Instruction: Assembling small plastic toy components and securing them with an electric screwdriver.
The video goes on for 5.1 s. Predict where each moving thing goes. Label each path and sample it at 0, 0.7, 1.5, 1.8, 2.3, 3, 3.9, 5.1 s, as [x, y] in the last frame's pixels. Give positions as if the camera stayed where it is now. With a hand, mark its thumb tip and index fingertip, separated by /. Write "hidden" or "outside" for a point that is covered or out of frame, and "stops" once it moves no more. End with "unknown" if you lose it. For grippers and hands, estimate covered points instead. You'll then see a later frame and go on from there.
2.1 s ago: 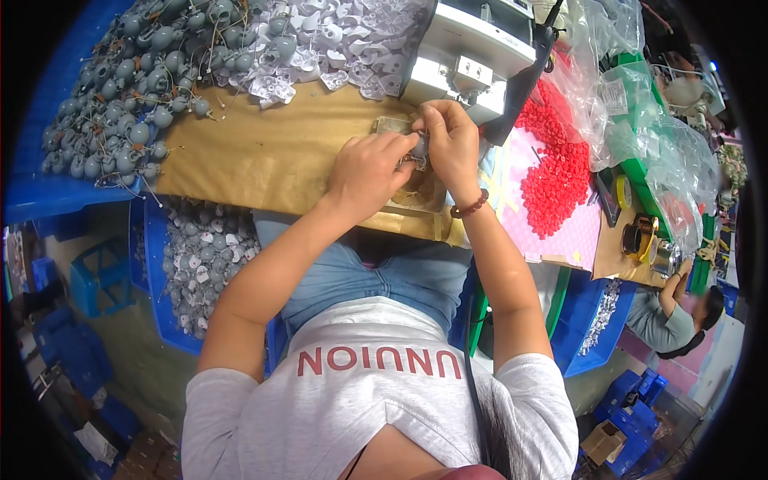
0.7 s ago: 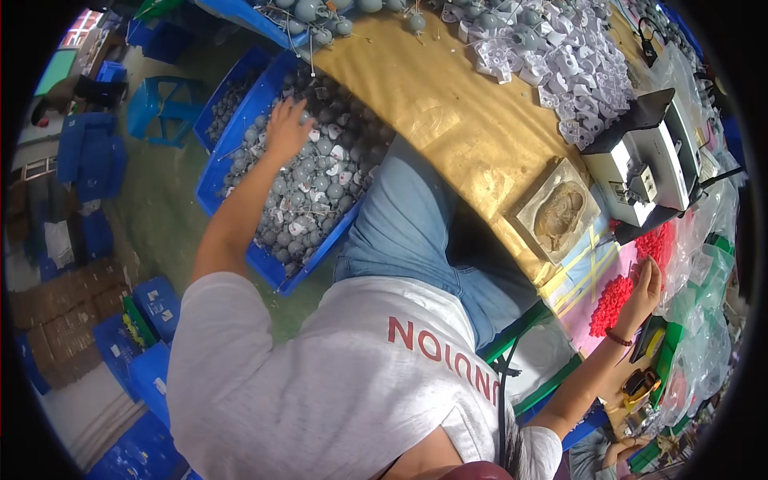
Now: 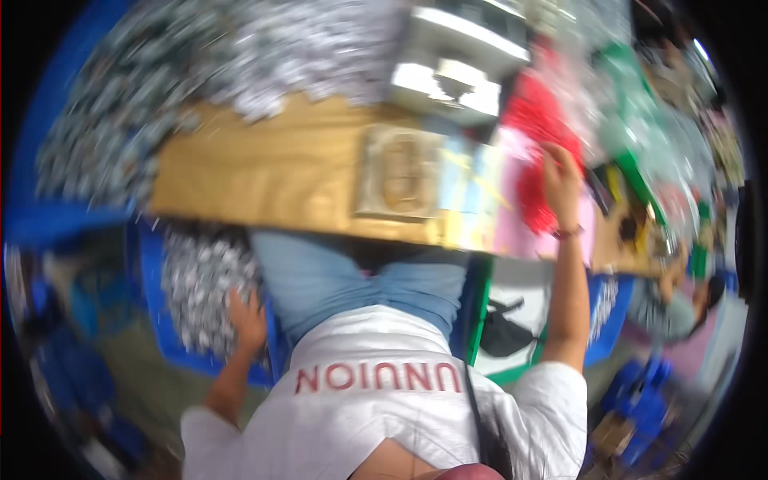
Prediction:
gray toy figure with cords: hidden hidden hidden hidden hidden hidden [344, 34] [383, 176]
left hand: [261, 309]/[247, 287] [236, 305]/[230, 286] [323, 96]/[335, 75] [317, 91]/[326, 74] [302, 146]/[304, 134] [393, 162]/[398, 128] [326, 16]/outside [383, 195]/[401, 163]
right hand: [547, 157]/[545, 148] [612, 228]/[619, 210] [578, 185]/[581, 169] [520, 136]/[522, 128] [517, 130]/[519, 127] [407, 174]/[408, 165] [457, 152]/[473, 117] [424, 191]/[408, 170]

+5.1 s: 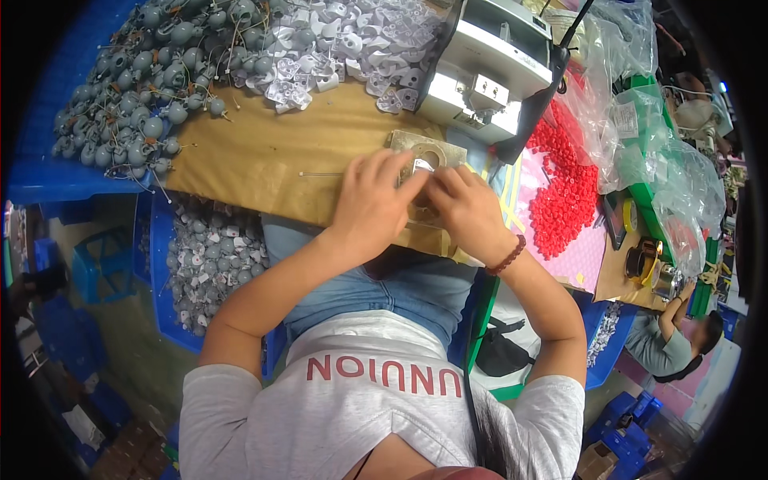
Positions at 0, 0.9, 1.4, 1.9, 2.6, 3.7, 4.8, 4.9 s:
black electric screwdriver: [534, 106] [534, 106] [534, 106] [539, 101] [539, 42] [536, 139] [535, 106] [535, 106]
gray toy figure with cords: [402, 182] [443, 163] [429, 160] [431, 165] [427, 164] [425, 166] [432, 168] [413, 174]
white plastic shell piece: [422, 167] [423, 168] [420, 171] [430, 177] [428, 176] [427, 173] [429, 180] [415, 187]
left hand: [400, 201]/[421, 171] [403, 200]/[422, 177] [406, 194]/[419, 172] [422, 181]/[427, 159] [421, 182]/[426, 158] [421, 181]/[424, 162] [423, 185]/[428, 162] [398, 193]/[398, 165]
right hand: [441, 201]/[427, 179] [451, 176]/[450, 143] [433, 172]/[435, 141] [518, 106]/[539, 96] [495, 39]/[505, 37] [441, 143]/[504, 91] [449, 124]/[437, 126] [476, 128]/[458, 125]

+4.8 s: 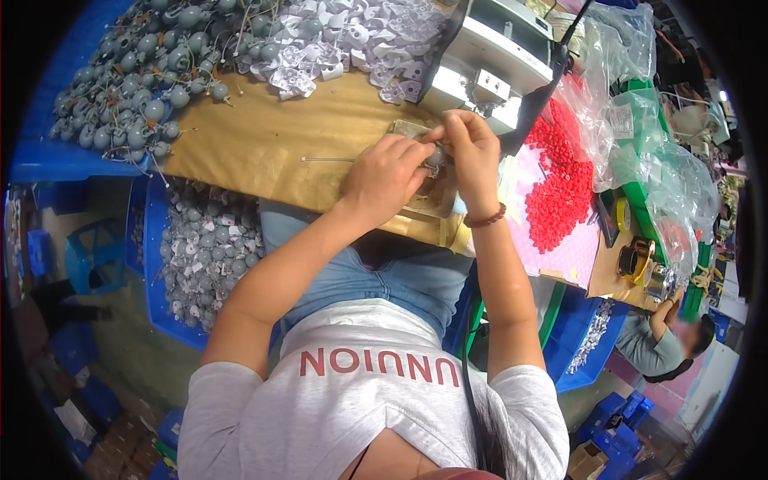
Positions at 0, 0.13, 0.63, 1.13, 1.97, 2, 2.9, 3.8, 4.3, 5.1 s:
gray toy figure with cords: [433, 158] [415, 163] hidden hidden hidden hidden hidden hidden hidden hidden
gray toy figure with cords: hidden hidden hidden hidden hidden hidden hidden outside [387, 165] [402, 164]
white plastic shell piece: [430, 170] [415, 177] hidden hidden hidden hidden hidden hidden hidden hidden
left hand: [424, 175]/[429, 152] [399, 181]/[401, 154] [211, 277]/[206, 269] [257, 133]/[254, 117] [347, 157]/[352, 141] [341, 162]/[346, 147] [414, 166]/[436, 119] outside [397, 176]/[399, 147] [402, 185]/[415, 158]
right hand: [452, 116]/[439, 119] [477, 121]/[460, 119] [553, 156]/[549, 149] [547, 149]/[548, 140] [526, 166]/[529, 161] [520, 168]/[523, 162] [425, 178]/[427, 168] [462, 119]/[497, 79] [449, 169]/[448, 154] [439, 197]/[429, 176]

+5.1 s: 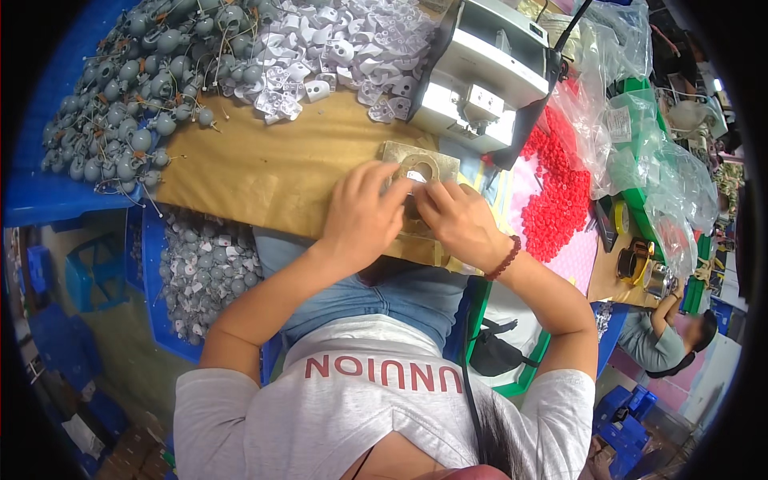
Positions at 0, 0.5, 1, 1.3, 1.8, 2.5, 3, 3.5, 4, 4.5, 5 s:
black electric screwdriver: [530, 114] [530, 114] [530, 114] [530, 114] [530, 114] [539, 111] [579, 58] [546, 116] [542, 135] [540, 156] [549, 132]
gray toy figure with cords: [394, 187] [410, 190] [476, 180] [443, 173] [424, 172] [424, 175] [421, 177] [421, 176] [419, 175] [418, 175] [426, 177]
left hand: [395, 209]/[407, 182] [402, 206]/[417, 187] [400, 208]/[416, 189] [399, 209]/[414, 191] [400, 208]/[411, 191] [413, 192]/[419, 169] [413, 192]/[420, 169] [414, 192]/[420, 165] [414, 194]/[415, 170] [413, 193]/[420, 169] [416, 195]/[421, 170]
right hand: [433, 218]/[422, 197] [462, 226]/[467, 201] [479, 189]/[477, 161] [447, 181]/[447, 172] [415, 183]/[438, 170] [526, 105]/[548, 97] [526, 42]/[554, 25] [455, 125]/[476, 119] [444, 146]/[482, 109] [435, 162]/[481, 111] [532, 144]/[551, 133]

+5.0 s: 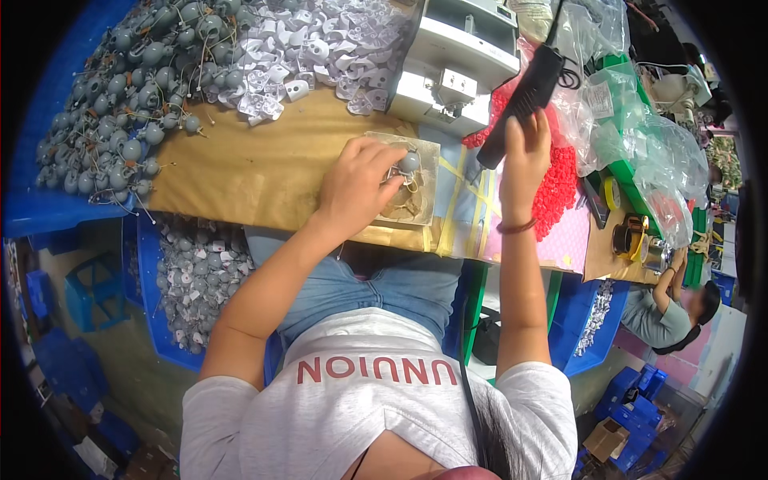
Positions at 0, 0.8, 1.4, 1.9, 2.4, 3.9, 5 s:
black electric screwdriver: [523, 106] [509, 88] stops
gray toy figure with cords: [407, 162] [331, 191] hidden hidden hidden hidden hidden
gray toy figure with cords: hidden hidden hidden hidden hidden [383, 138] [377, 192]
white plastic shell piece: hidden hidden hidden [329, 165] [398, 174] hidden [395, 165]
left hand: [399, 180]/[402, 155] [328, 211]/[323, 183] [348, 126]/[359, 108] [326, 178]/[327, 161] [395, 185]/[401, 160] [410, 201]/[442, 194] [387, 201]/[383, 173]
right hand: [509, 121]/[527, 109] [476, 121]/[459, 118] [507, 147]/[507, 141] [495, 143]/[497, 137] [460, 159]/[461, 147] [443, 120]/[403, 120] [411, 189]/[401, 171]

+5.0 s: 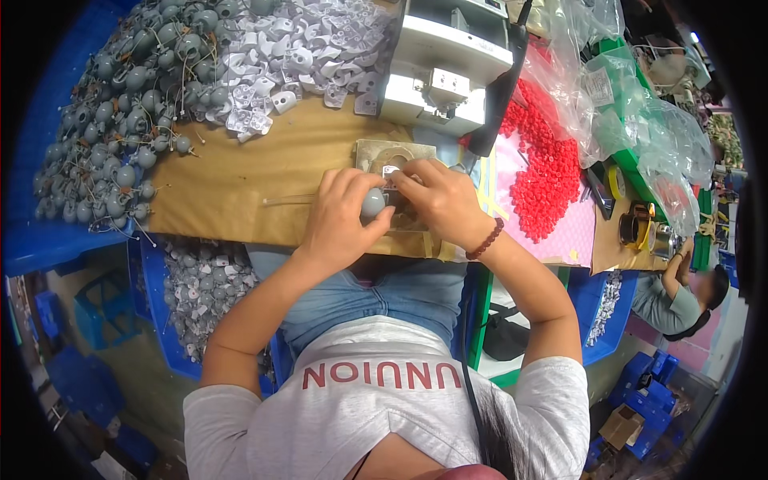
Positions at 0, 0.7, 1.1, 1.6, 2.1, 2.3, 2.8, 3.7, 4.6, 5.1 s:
black electric screwdriver: [499, 94] [499, 94] [499, 94] [499, 94] [499, 94] [499, 94] [588, 95] [498, 83] [488, 104] [501, 90]
gray toy figure with cords: [373, 203] [375, 187] [460, 170] [402, 165] [402, 165] [400, 168] [399, 166] [396, 169] [392, 169] [403, 171]
left hand: [384, 211]/[378, 183] [378, 207]/[397, 180] [380, 207]/[393, 185] [387, 200]/[389, 188] [392, 185]/[391, 165] [394, 184]/[399, 159] [392, 187]/[396, 161] [394, 186]/[392, 163] [392, 184]/[390, 159] [394, 190]/[395, 164]
right hand: [409, 197]/[397, 179] [466, 186]/[459, 163] [449, 175]/[455, 159] [399, 175]/[410, 157] [394, 172]/[406, 143] [448, 136]/[475, 108] [536, 58]/[574, 44] [408, 111]/[433, 99] [407, 138]/[433, 87] [433, 160]/[432, 143]

